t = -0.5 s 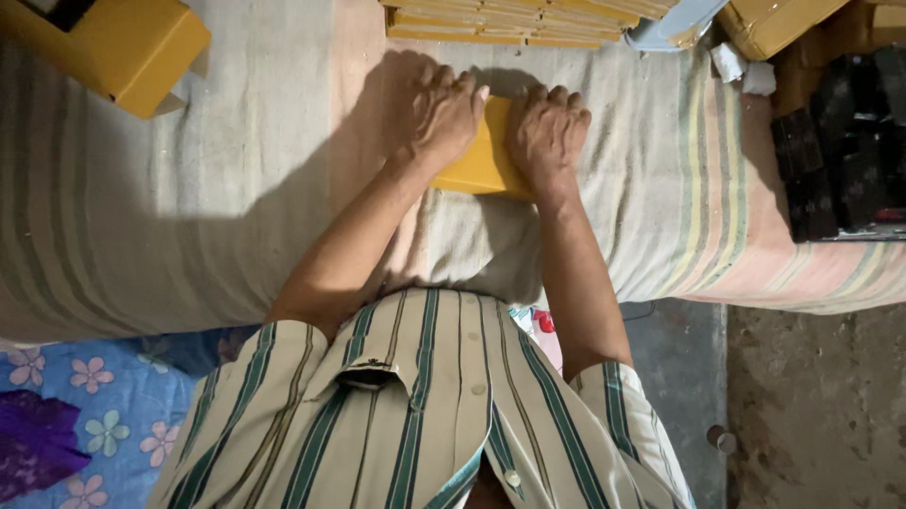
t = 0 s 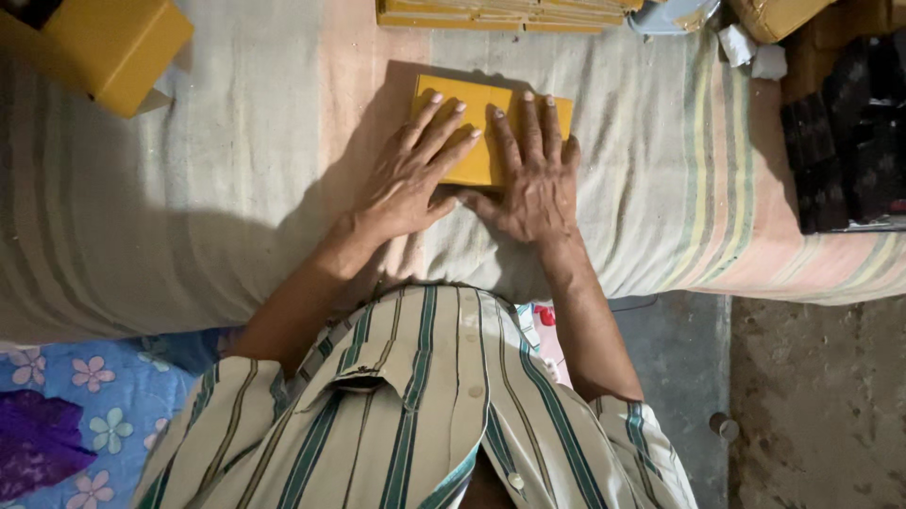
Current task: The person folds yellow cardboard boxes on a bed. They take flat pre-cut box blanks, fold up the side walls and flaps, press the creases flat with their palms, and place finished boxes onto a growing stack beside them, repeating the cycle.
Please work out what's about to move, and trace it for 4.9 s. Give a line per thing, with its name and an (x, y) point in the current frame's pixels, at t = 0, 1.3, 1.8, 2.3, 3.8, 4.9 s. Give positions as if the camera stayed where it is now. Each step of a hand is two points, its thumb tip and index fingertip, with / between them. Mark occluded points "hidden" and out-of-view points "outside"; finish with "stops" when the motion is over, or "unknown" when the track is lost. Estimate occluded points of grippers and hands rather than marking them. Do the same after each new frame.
left hand: (464, 201)/(473, 129) (461, 169)/(438, 101) (424, 97)/(405, 53) (446, 94)/(423, 45) (478, 85)/(465, 77) (483, 99)/(458, 56)
right hand: (463, 191)/(499, 110) (511, 165)/(559, 111) (548, 118)/(582, 78) (522, 108)/(552, 68) (507, 77)/(522, 68) (493, 102)/(526, 68)

